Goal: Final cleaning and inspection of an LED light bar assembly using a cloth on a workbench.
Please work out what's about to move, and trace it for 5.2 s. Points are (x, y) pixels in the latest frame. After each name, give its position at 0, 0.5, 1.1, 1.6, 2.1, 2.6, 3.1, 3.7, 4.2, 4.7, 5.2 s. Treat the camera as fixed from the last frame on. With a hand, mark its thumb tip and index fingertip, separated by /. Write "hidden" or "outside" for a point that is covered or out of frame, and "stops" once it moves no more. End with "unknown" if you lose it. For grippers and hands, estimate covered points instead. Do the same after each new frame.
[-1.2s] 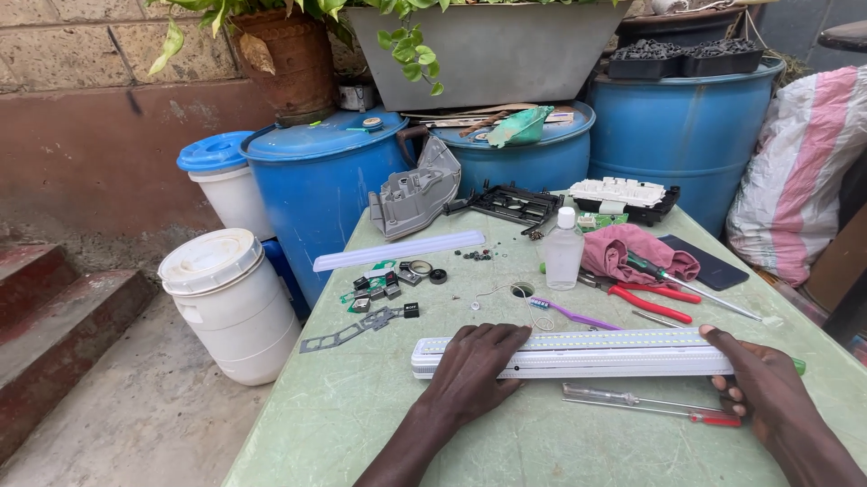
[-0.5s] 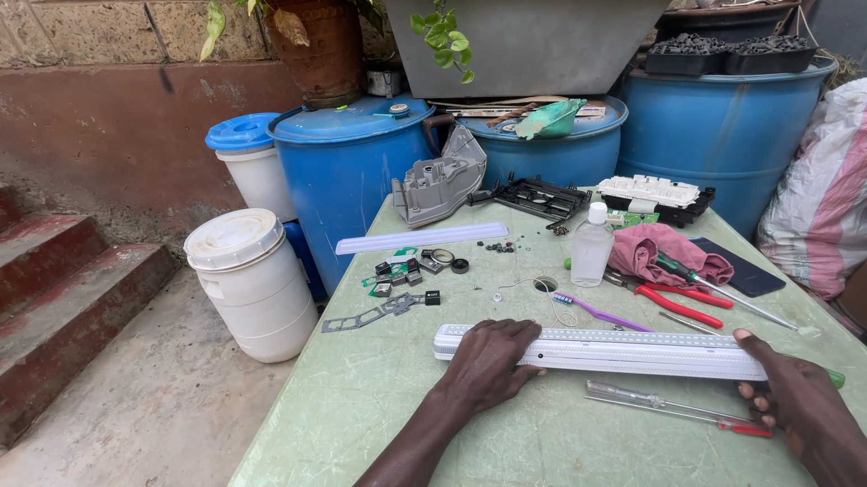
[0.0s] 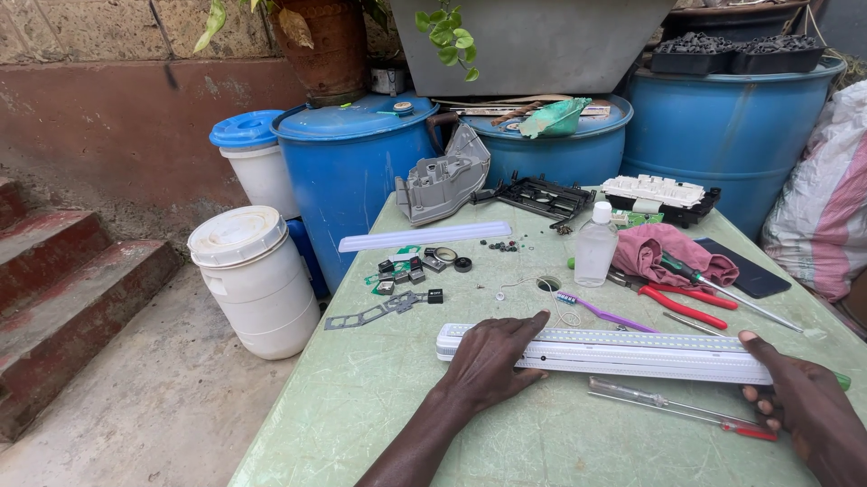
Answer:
white LED light bar: (606, 353) (606, 352) (593, 354) (590, 354) (589, 353) (585, 354) (577, 357) (578, 354) (591, 358) stops
left hand: (542, 377)/(548, 313) (544, 372)/(550, 329) (541, 370)/(546, 332) (542, 371)/(546, 331) (538, 373)/(547, 322) (551, 367)/(570, 343) (548, 371)/(575, 340) (548, 365)/(575, 334) (568, 384)/(575, 330) (592, 318)/(549, 338) (592, 319)/(551, 339)
right hand: (741, 328)/(739, 362) (745, 326)/(738, 370) (749, 339)/(761, 363) (614, 376)/(605, 342) (612, 375)/(604, 342) (612, 378)/(604, 346) (773, 341)/(753, 369) (750, 346)/(734, 366) (750, 349)/(732, 363) (760, 344)/(744, 343) (757, 343)/(735, 354)

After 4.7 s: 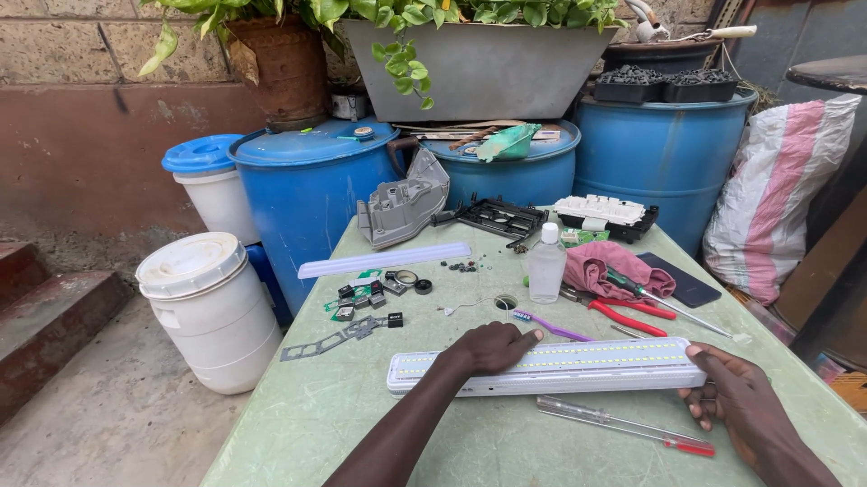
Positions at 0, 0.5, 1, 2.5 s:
right hand: (691, 348)/(679, 347) (688, 347)/(673, 359) (663, 358)/(667, 327) (584, 383)/(561, 349)

